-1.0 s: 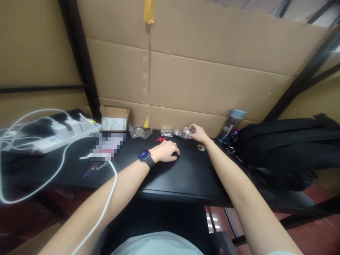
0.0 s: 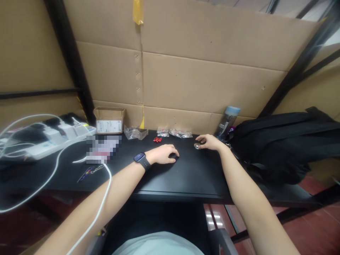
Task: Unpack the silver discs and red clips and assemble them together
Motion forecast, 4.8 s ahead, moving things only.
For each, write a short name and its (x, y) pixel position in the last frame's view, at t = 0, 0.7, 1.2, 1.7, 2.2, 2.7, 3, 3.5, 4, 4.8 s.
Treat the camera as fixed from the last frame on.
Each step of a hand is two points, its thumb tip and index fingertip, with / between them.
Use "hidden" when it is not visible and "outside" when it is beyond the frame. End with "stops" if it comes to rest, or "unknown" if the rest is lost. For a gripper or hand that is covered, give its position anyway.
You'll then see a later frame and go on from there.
silver disc: (198, 146) (198, 146) (193, 144) (175, 148) (170, 153) stops
silver disc: hidden hidden hidden hidden (197, 147) (197, 146) (196, 145) (184, 145) (182, 146) (180, 139)
small red clip: (158, 140) (158, 140) (158, 140) hidden hidden hidden (159, 138) (159, 140) (159, 139) (175, 140)
left hand: (175, 161)/(179, 157) (175, 161)/(181, 155) (174, 159)/(179, 154) (174, 150)/(174, 149) (165, 147)/(167, 149) (162, 146)/(168, 147) (157, 140)/(160, 139) (160, 142)/(160, 140) (157, 139)/(157, 141) (173, 140)/(175, 140)
right hand: (198, 148)/(195, 141) (198, 149)/(195, 144) (193, 147)/(191, 141) (179, 152)/(176, 143) (197, 146)/(196, 140) (197, 149)/(195, 144) (196, 148)/(195, 143) (184, 150)/(181, 145) (180, 152)/(177, 147) (180, 145)/(178, 137)

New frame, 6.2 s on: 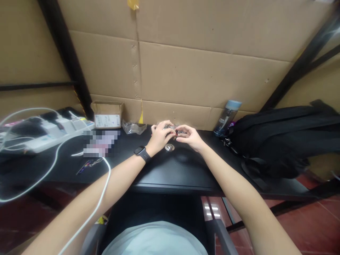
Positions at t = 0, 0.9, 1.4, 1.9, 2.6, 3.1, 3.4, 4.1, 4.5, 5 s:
silver disc: (169, 147) (169, 147) (169, 147) (169, 147) (169, 147) (169, 147) (169, 147) (172, 146) (172, 144) (177, 139)
silver disc: (179, 133) (179, 132) (175, 135) (175, 134) (178, 133) (184, 142) (184, 144) hidden hidden hidden
small red clip: (175, 135) (175, 132) (173, 133) (172, 134) (180, 134) (188, 138) (187, 141) hidden hidden hidden
small red clip: hidden hidden hidden hidden hidden (160, 134) (159, 134) (164, 131) (165, 133) (170, 134)
left hand: (175, 134)/(175, 135) (174, 131)/(175, 130) (175, 136)/(175, 131) (176, 141)/(176, 129) (175, 144)/(176, 129) (159, 140)/(161, 134) (161, 138)/(160, 137) (164, 133)/(163, 135) (164, 134)/(165, 133) (170, 135)/(168, 135)
right hand: (178, 140)/(177, 130) (176, 139)/(177, 128) (176, 140)/(174, 130) (177, 136)/(175, 135) (182, 135)/(182, 135) (187, 140)/(188, 140) (187, 139)/(187, 140) (172, 147)/(167, 146) (175, 144)/(167, 141) (175, 143)/(171, 132)

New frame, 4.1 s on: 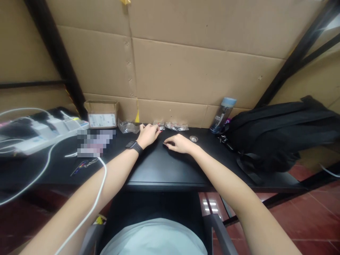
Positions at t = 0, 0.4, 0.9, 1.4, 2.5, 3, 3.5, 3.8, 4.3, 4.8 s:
silver disc: (168, 145) (168, 143) (172, 137) (172, 130) stops
small red clip: (160, 130) (161, 131) (166, 132) (170, 131) stops
left hand: (160, 131)/(159, 133) (160, 132)/(161, 131) (166, 133)/(164, 134) (170, 133)/(169, 132) stops
right hand: (168, 145)/(163, 144) (171, 142)/(163, 139) (172, 141)/(167, 130) (172, 138)/(172, 123) (171, 139)/(171, 125) (171, 139)/(170, 127) (171, 139)/(170, 127) (172, 137)/(168, 127) (170, 140)/(169, 126) (169, 140)/(171, 125)

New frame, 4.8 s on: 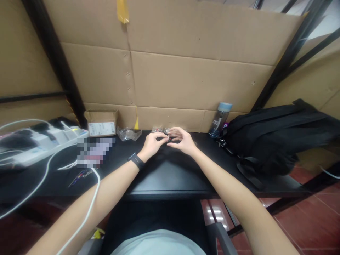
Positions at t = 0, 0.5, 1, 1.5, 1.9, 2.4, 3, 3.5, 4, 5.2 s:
silver disc: (171, 138) (169, 139) (169, 138) (170, 138) (168, 137) (168, 144) (172, 149) (179, 147) (174, 133) (169, 144)
silver disc: hidden hidden hidden hidden (179, 147) hidden hidden (172, 151) (164, 136) (166, 145)
small red clip: hidden hidden hidden hidden hidden hidden hidden (170, 150) (163, 136) (168, 145)
small red clip: (168, 138) (168, 137) (167, 136) (167, 136) (170, 136) (173, 142) (173, 144) (182, 145) (177, 132) (171, 145)
left hand: (168, 139)/(168, 138) (167, 135)/(168, 133) (169, 144)/(170, 132) (171, 145)/(171, 133) (169, 144)/(169, 133) (168, 148)/(170, 142) (148, 136)/(152, 133) (171, 151)/(172, 151) (166, 135)/(166, 138) (154, 135)/(156, 131)
right hand: (168, 146)/(170, 131) (169, 145)/(169, 130) (172, 140)/(171, 138) (172, 139)/(171, 138) (175, 138)/(173, 138) (174, 142)/(174, 142) (176, 142)/(174, 143) (183, 146)/(180, 148) (179, 131)/(177, 132) (168, 148)/(164, 140)

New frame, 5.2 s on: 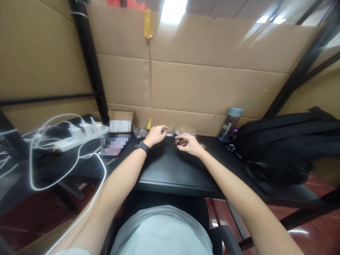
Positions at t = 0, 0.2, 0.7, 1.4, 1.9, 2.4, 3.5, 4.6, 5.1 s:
silver disc: (180, 142) (182, 140) (187, 137) (187, 149) (186, 149) (184, 145) (179, 149) (176, 147) (178, 146)
silver disc: (178, 142) (180, 140) (185, 136) (186, 150) (185, 150) (183, 145) (178, 149) (175, 147) (177, 146)
small red clip: (178, 143) (180, 141) (186, 138) hidden hidden hidden hidden hidden hidden
small red clip: (182, 143) (184, 141) (189, 138) (189, 148) (189, 148) (187, 144) (180, 147) (178, 147) (176, 144)
small clear plastic bag: (141, 132) (149, 132) (164, 133) (179, 149) (179, 148) (179, 148) (176, 148) (176, 148) (178, 150)
left hand: (167, 133)/(168, 130) (154, 133)/(153, 126) (164, 135)/(165, 136) (177, 153)/(180, 148) (179, 155)/(180, 143) (179, 155)/(179, 142) (176, 156)/(179, 143) (175, 153)/(179, 141) (175, 146)/(177, 137)
right hand: (179, 146)/(176, 138) (180, 145)/(177, 137) (184, 142)/(181, 134) (189, 155)/(182, 151) (188, 155)/(181, 151) (185, 150)/(182, 145) (182, 153)/(178, 148) (181, 149)/(179, 149) (182, 142)/(181, 143)

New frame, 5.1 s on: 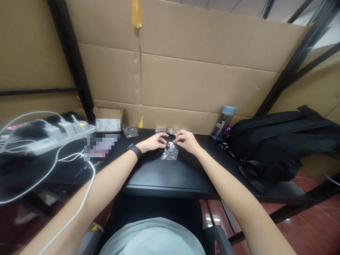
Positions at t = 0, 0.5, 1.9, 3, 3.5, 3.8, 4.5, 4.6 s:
left hand: (168, 147)/(169, 137) (168, 139)/(166, 131) (167, 143)/(167, 138) (164, 154)/(169, 152) (167, 153)/(169, 152) (167, 152)/(169, 151) (163, 150)/(165, 150) (163, 150)/(165, 150)
right hand: (174, 142)/(174, 144) (178, 138)/(176, 138) (174, 143)/(174, 139) (175, 152)/(172, 151) (177, 153)/(172, 154) stops

